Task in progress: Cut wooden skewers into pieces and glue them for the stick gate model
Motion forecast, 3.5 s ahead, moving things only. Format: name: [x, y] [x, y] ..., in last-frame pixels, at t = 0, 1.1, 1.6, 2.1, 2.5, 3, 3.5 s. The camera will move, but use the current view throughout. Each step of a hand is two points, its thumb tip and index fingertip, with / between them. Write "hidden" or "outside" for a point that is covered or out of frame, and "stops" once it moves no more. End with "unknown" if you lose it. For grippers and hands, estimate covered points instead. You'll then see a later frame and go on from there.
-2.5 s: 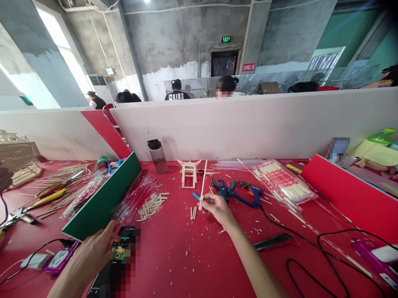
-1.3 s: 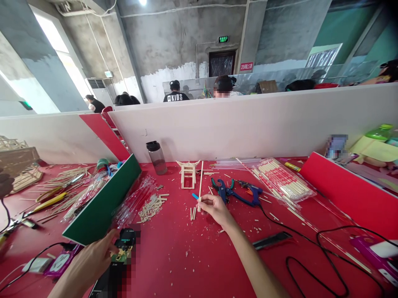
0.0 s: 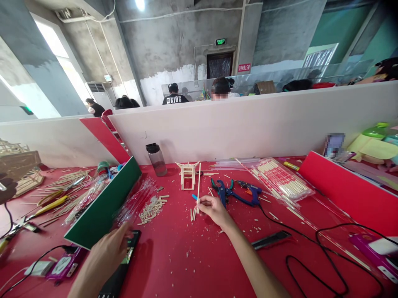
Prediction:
left hand: [123, 239]/[134, 227] [125, 246]/[133, 225] [196, 215]/[199, 202] [198, 214]/[201, 201] [199, 214]/[200, 200] [199, 214]/[199, 202] [197, 215]/[199, 203]

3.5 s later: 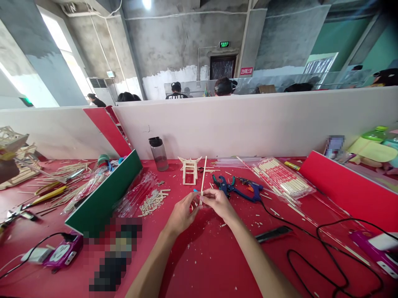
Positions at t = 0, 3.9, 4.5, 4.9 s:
left hand: [200, 207]/[202, 195] [125, 227]/[133, 218] [206, 196]/[207, 187] [205, 203]/[209, 192]

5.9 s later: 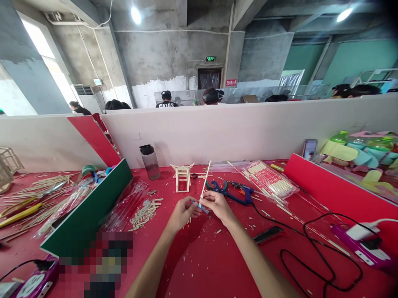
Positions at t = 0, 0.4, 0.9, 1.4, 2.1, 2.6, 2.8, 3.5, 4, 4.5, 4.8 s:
long wooden skewer: [205, 184] [204, 183] [205, 184] [203, 184] [201, 182] [194, 209] [191, 212] [189, 203] [204, 182] stops
short wooden stick piece: hidden hidden hidden hidden hidden [207, 206] [202, 216] [202, 217] [202, 200] stops
left hand: [200, 202]/[198, 204] [203, 205]/[200, 208] [202, 206]/[200, 209] [202, 204]/[201, 206] [200, 203]/[200, 205] [175, 196]/[179, 198] [176, 196]/[179, 198] [176, 191]/[177, 185] [200, 207]/[204, 196] stops
right hand: [200, 200]/[202, 199] [198, 200]/[201, 199] [200, 198]/[202, 197] [198, 199]/[200, 198] [199, 197]/[200, 196] [205, 199]/[204, 198] [197, 211]/[197, 209] [194, 211]/[195, 207] [203, 193]/[206, 189] [202, 194]/[203, 191] [203, 194]/[204, 193]

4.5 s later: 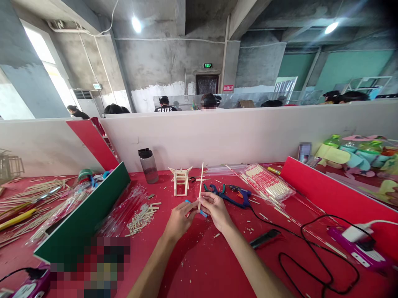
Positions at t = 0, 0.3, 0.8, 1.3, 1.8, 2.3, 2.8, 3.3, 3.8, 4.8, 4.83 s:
left hand: [197, 210]/[201, 202] [197, 210]/[201, 202] [197, 211]/[201, 203] [197, 210]/[201, 201] [195, 211]/[200, 206] [195, 211]/[200, 205] [200, 207]/[199, 203] [198, 209]/[198, 210] [201, 209]/[201, 210] [201, 211]/[198, 213] [200, 211]/[197, 213]
right hand: [199, 198]/[201, 195] [200, 198]/[202, 196] [200, 199]/[202, 196] [199, 198]/[201, 196] [198, 199]/[200, 196] [199, 199]/[200, 195] [198, 199]/[200, 195] [197, 201]/[199, 200] [196, 202]/[197, 200] stops

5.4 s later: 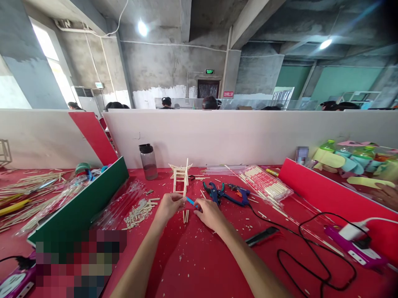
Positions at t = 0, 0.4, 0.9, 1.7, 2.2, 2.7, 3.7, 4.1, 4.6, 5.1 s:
long wooden skewer: [186, 180] [185, 181] [184, 181] [188, 185] [191, 185] [194, 187] [192, 185] stops
blue marker pen: [193, 204] [193, 208] [200, 186] [202, 183] [208, 200] [209, 202] [207, 196] stops
left hand: [189, 199]/[187, 201] [188, 198]/[186, 202] [189, 198]/[187, 202] [193, 202]/[189, 207] [196, 204]/[192, 208] [199, 209]/[195, 211] [197, 206]/[193, 209] stops
right hand: [196, 211]/[193, 207] [198, 212]/[194, 206] [202, 191]/[201, 198] [202, 189]/[200, 193] [194, 198]/[198, 198] [193, 201]/[200, 200] [200, 192]/[198, 190] [196, 195]/[197, 195] stops

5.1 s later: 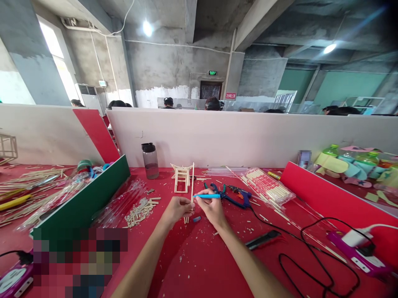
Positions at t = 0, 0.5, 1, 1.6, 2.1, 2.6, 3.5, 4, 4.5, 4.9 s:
blue marker pen: [208, 196] [207, 197] [207, 198] [208, 197] [206, 198] [213, 193] [210, 201] [211, 202] [203, 217] [213, 198]
translucent blue marker cap: [197, 219] [197, 219] [197, 219] [197, 219] [197, 219] [197, 219] [197, 219] [197, 219] [200, 208] [203, 199]
left hand: [199, 205]/[194, 208] [199, 206]/[194, 208] [199, 207]/[194, 209] [199, 207]/[193, 209] [199, 206]/[193, 209] [195, 202]/[190, 206] [197, 202]/[193, 205] [198, 203]/[194, 206] [193, 199]/[189, 203] [197, 201]/[193, 205]
right hand: [197, 197]/[199, 196] [196, 198]/[198, 198] [196, 199]/[197, 198] [196, 198]/[198, 198] [196, 199]/[197, 198] [203, 192]/[202, 191] [201, 198]/[200, 196] [199, 199]/[201, 199] [199, 221]/[195, 215] [203, 196]/[207, 194]

